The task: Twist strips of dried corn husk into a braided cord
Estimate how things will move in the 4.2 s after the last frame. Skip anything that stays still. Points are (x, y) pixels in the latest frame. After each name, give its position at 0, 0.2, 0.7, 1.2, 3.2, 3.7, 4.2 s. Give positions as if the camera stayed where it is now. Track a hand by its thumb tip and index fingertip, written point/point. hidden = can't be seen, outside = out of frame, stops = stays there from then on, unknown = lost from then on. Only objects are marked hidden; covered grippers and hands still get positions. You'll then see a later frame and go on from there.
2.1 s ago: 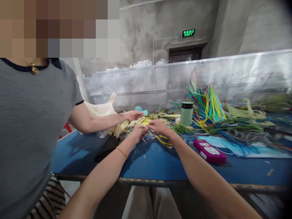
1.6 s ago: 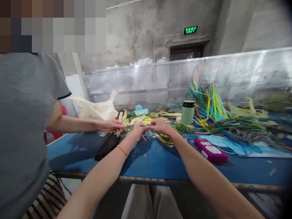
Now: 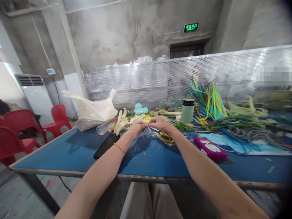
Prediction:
left hand: (149, 126)/(147, 126) (149, 126)/(147, 126) (150, 125)/(146, 126) (153, 128)/(149, 129) (150, 123)/(147, 123) (149, 123)/(147, 123) (147, 120)/(144, 119)

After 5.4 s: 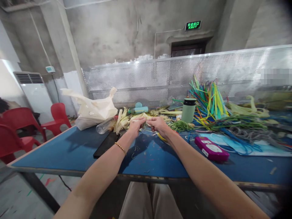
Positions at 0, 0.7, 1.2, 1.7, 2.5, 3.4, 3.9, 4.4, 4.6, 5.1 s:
left hand: (148, 120)/(146, 119) (147, 120)/(146, 118) (148, 120)/(146, 119) (147, 120)/(146, 118) (147, 121)/(145, 120) (148, 120)/(146, 120) (148, 121)/(145, 121) (147, 120)/(144, 121) (146, 119)/(144, 120) (150, 122)/(148, 125)

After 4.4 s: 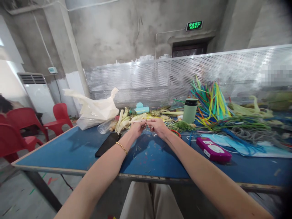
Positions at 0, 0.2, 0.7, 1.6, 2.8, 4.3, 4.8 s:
left hand: (148, 121)/(145, 121) (147, 119)/(144, 120) (151, 122)/(149, 125) (152, 123)/(149, 123) (154, 131)/(152, 130) (151, 128)/(147, 129) (151, 128)/(147, 128)
right hand: (146, 124)/(147, 125) (146, 120)/(148, 125) (149, 120)/(151, 123) (149, 119)/(152, 121) (150, 125)/(150, 126) stops

